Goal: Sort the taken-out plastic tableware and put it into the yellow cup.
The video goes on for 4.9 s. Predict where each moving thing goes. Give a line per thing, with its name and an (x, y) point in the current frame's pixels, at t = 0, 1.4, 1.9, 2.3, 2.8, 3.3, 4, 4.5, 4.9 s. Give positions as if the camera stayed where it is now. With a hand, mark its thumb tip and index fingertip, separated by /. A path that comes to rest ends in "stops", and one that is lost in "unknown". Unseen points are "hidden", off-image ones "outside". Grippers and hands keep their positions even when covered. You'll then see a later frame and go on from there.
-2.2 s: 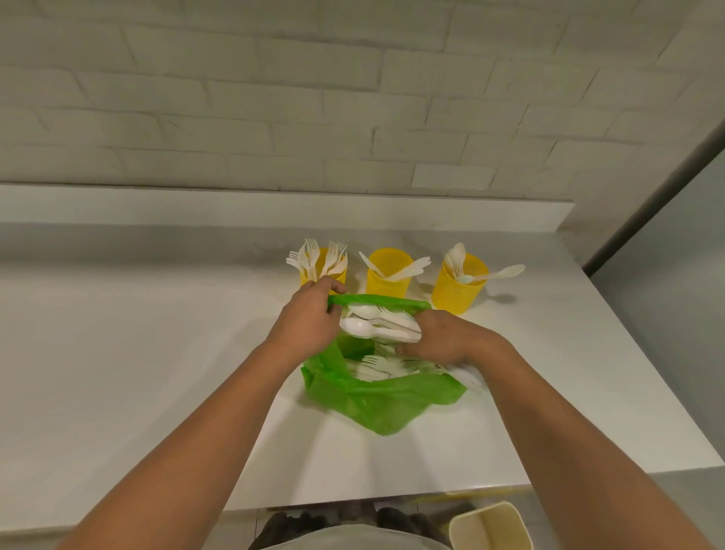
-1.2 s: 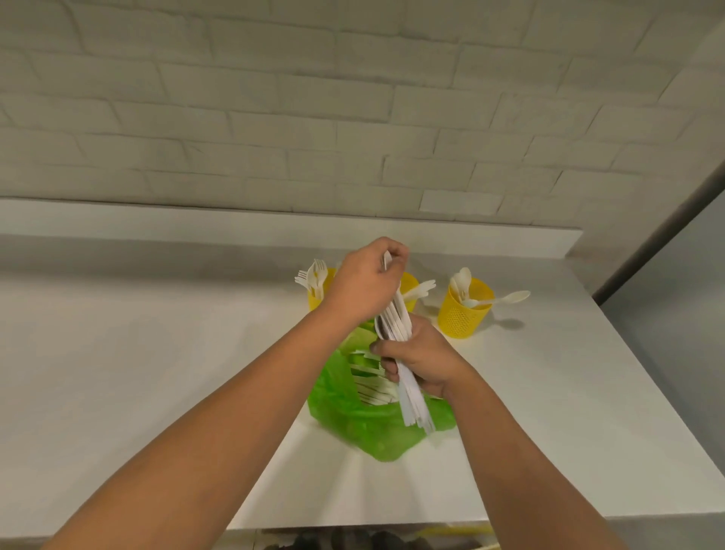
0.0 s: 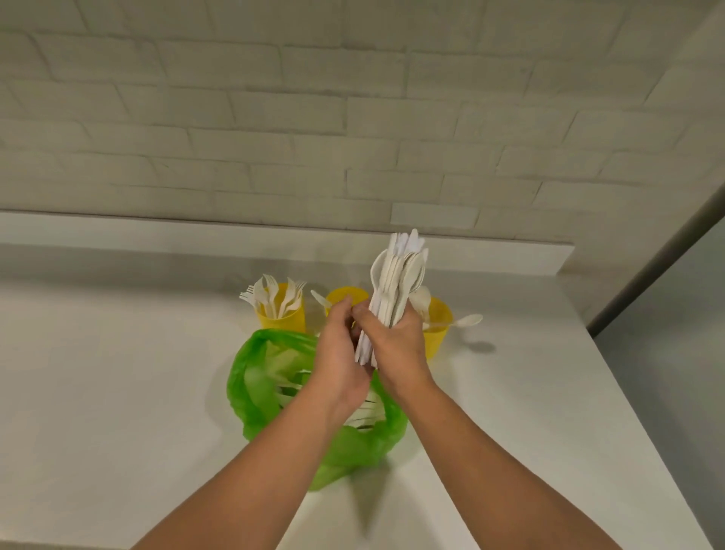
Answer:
bunch of white plastic cutlery with knives: (391, 295) (357, 309) (360, 311) (366, 320) (364, 322) (363, 323) (365, 326) (365, 317) (391, 331)
bunch of white plastic spoons: hidden hidden (379, 286) (385, 295) (390, 298) (390, 302) (396, 311) (456, 267) (510, 278)
white plastic fork: hidden hidden (332, 305) (332, 306) (335, 306) (336, 305) (347, 306) (347, 297) hidden
left hand: (352, 303)/(384, 306) (363, 286)/(369, 286) (372, 289)/(369, 281) (378, 297)/(376, 290) (377, 298)/(375, 293) (377, 298)/(376, 295) (391, 307)/(386, 308) (386, 295)/(381, 290) (418, 322)/(409, 313)
right hand: (358, 310)/(368, 304) (372, 313)/(366, 321) (381, 305)/(375, 305) (391, 302)/(381, 307) (406, 295)/(388, 303) (388, 304)/(382, 300) (393, 330)/(376, 321) (428, 268)/(440, 287) (488, 270)/(488, 286)

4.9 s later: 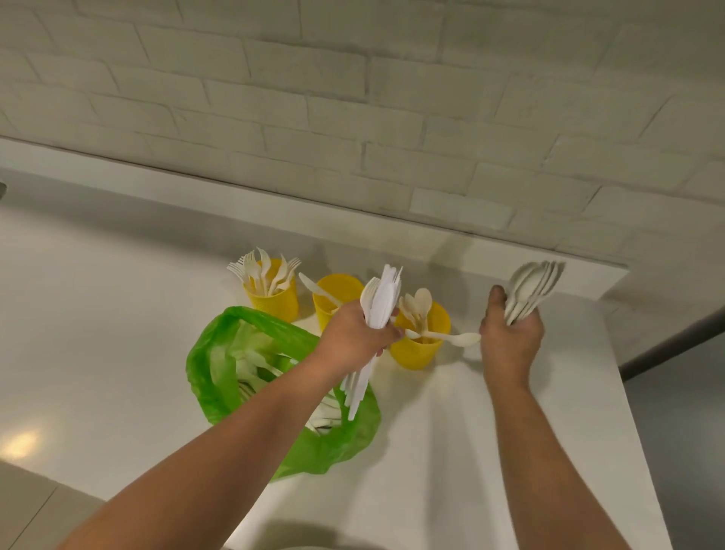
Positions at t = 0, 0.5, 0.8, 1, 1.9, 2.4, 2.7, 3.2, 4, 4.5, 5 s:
bunch of white plastic cutlery with knives: (369, 335) (408, 308) (417, 308) (410, 304) (393, 298) (326, 317) (242, 314) (115, 277) (116, 274) (59, 266) (3, 254)
bunch of white plastic spoons: (524, 299) (471, 267) (473, 272) (465, 278) (420, 316) (427, 316) stops
white plastic fork: hidden hidden hidden hidden hidden hidden hidden hidden (237, 271) (259, 231) (288, 225)
left hand: (402, 330)/(395, 318) (424, 335)/(411, 320) (431, 345)/(420, 313) (419, 328)/(409, 312) (406, 314)/(392, 317) (366, 286)/(354, 308) (323, 280)/(320, 300) (256, 275)/(279, 275) (252, 263)/(273, 256) (275, 218)/(291, 231) (309, 249)/(306, 253)
right hand: (498, 285)/(495, 304) (446, 256)/(441, 281) (452, 261)/(443, 282) (448, 271)/(438, 291) (442, 287)/(429, 276) (360, 329)/(364, 324) (321, 340)/(325, 333) (264, 301)/(266, 306) (281, 298)/(272, 300) (262, 292)/(251, 306) (224, 288)/(228, 309)

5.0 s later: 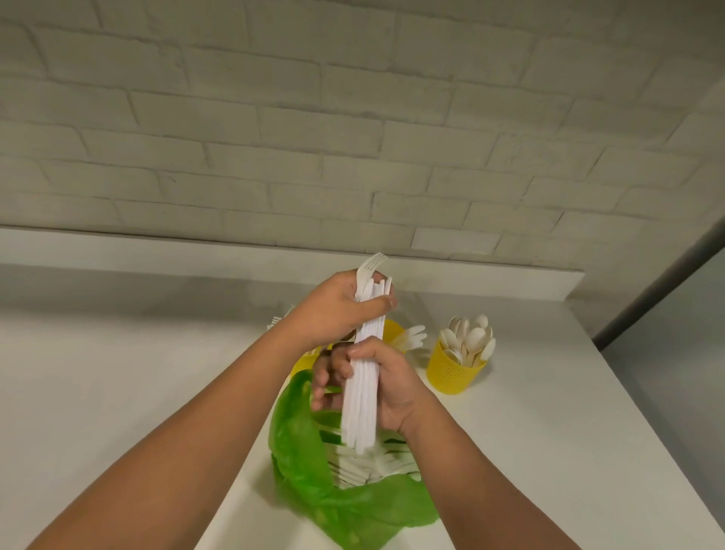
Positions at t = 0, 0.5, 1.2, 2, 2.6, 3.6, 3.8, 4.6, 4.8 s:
bunch of white plastic cutlery with knives: (366, 363) (373, 361) (391, 313) (389, 343) stops
white plastic fork: (365, 280) (356, 280) (358, 336) (357, 332) (333, 305) (285, 332) hidden hidden hidden
left hand: (391, 300)/(387, 304) (382, 273)/(393, 283) (362, 349)/(363, 346) (367, 341)/(362, 330) (334, 299)/(350, 306) (292, 349)/(293, 340) (295, 342)/(297, 337) (288, 465)/(300, 410) (292, 466)/(298, 413)
right hand: (340, 354)/(343, 375) (346, 362)/(353, 378) (373, 305)/(389, 327) (377, 308)/(387, 300) (383, 291)/(378, 283) (318, 328)/(312, 317) (344, 337)/(331, 335) (313, 465)/(322, 429) (311, 466)/(316, 443)

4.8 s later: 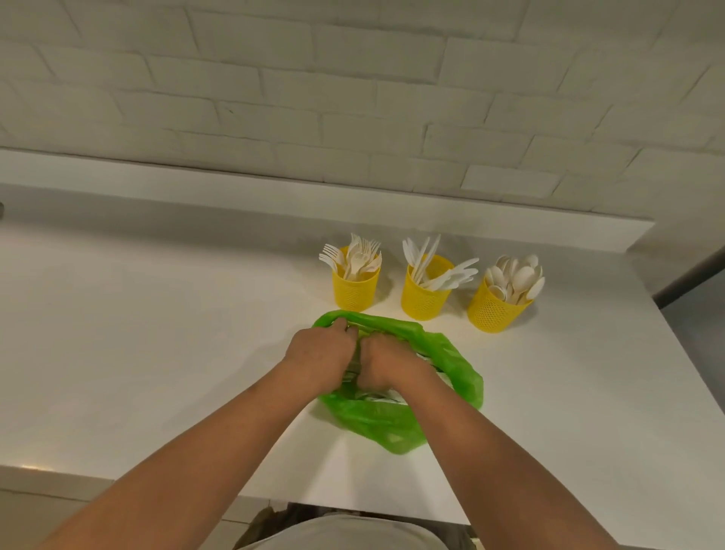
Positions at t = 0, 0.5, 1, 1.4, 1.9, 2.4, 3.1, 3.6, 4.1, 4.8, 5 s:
green plastic bag: (397, 381) (400, 380) (407, 384) (413, 390) stops
bunch of white plastic cutlery, mostly spoons: hidden (363, 355) (393, 355) (414, 330) (400, 321) (415, 321) (389, 303) (395, 328) (372, 319) (375, 292) (391, 294)
white plastic fork: hidden hidden hidden (429, 377) (419, 390) (445, 399) (472, 327) (452, 265) (382, 234) hidden hidden
left hand: (340, 375)/(346, 333) (355, 358)/(355, 323) (361, 298)/(350, 323) (382, 291)/(387, 286) (418, 288)/(401, 283) (426, 284)/(422, 280) (391, 252)/(386, 253) (403, 288)/(411, 288) (382, 291)/(379, 273) (390, 280)/(380, 256) (412, 273)/(397, 252)
right hand: (357, 377)/(361, 360) (364, 374)/(371, 360) (398, 380)/(402, 363) (404, 339)/(394, 308) (389, 314)/(380, 299) (396, 316)/(391, 325) (462, 315)/(455, 323) (465, 252)/(462, 248) (396, 225)/(395, 222) (410, 235)/(396, 229) (411, 245)/(407, 240)

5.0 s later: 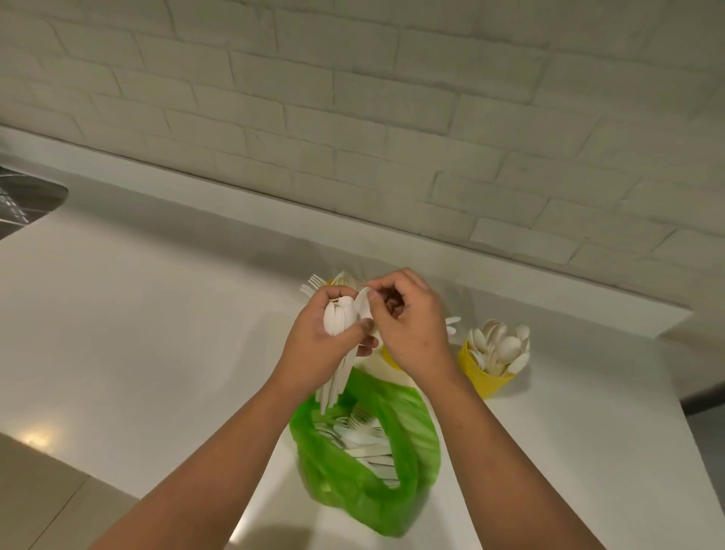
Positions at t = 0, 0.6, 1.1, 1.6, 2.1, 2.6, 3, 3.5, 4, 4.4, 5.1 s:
bunch of white plastic cutlery, mostly spoons: (342, 341) (374, 339) (400, 343) (430, 348) (475, 366) (525, 380) (506, 365) (500, 375) (485, 363) (495, 352) (532, 358)
small bunch of white plastic spoons: hidden hidden hidden hidden hidden hidden (501, 368) (500, 382) (538, 364) (526, 350) hidden
left hand: (368, 323)/(357, 299) (387, 302)/(378, 284) (430, 337)/(433, 324) (432, 329)/(446, 341) (460, 342)/(466, 364) (507, 350)/(518, 382) (500, 359)/(510, 366) (496, 363)/(504, 374) (467, 353)/(478, 362) (474, 340)/(485, 354) (522, 398)/(507, 382)
right hand: (374, 294)/(369, 289) (350, 387)/(351, 357) (375, 368)/(388, 389) (441, 346)/(410, 343) (490, 367)/(482, 382) (505, 350)/(496, 361) (508, 342)/(494, 352) (506, 352)/(494, 363) (539, 344)/(539, 349) (514, 345)/(525, 333) (493, 346)/(483, 349)

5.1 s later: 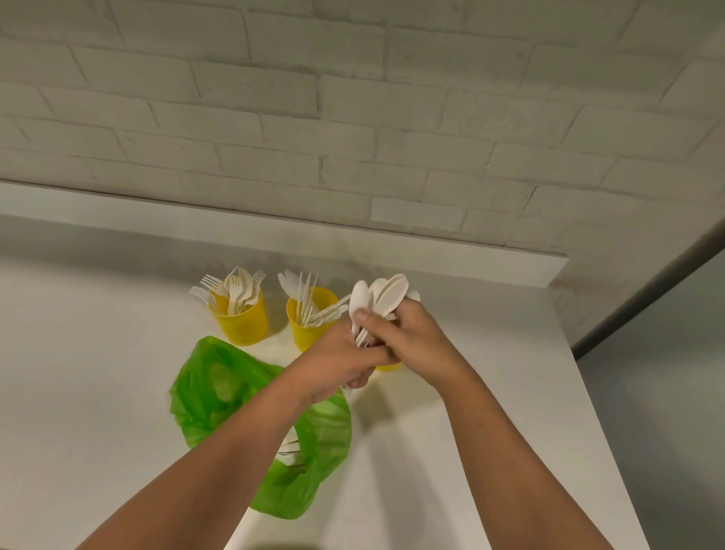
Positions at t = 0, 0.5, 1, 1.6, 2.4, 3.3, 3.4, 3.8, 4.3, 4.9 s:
green plastic bag: (262, 424) (262, 424) (262, 424) (262, 424) (262, 424) (262, 424) (262, 424) (262, 424) (254, 428) (252, 439)
bunch of white plastic cutlery, mostly spoons: (373, 314) (392, 304) (391, 299) (425, 295) (385, 310) (386, 311) stops
left hand: (395, 356)/(385, 345) (400, 358)/(373, 353) (400, 342)/(376, 346) (388, 350)/(383, 333) (387, 355)/(389, 336) (382, 360)/(388, 334) (371, 358)/(376, 337) (265, 382)/(256, 392) (247, 450)/(244, 394) (229, 480)/(231, 429)
right hand: (357, 312)/(358, 317) (374, 297)/(386, 302) (384, 267)/(389, 250) (428, 271)/(433, 246) (382, 303)/(394, 284) (381, 309)/(390, 283) (381, 305)/(393, 277) (296, 356)/(278, 361) (314, 426)/(314, 417) (280, 478)/(288, 424)

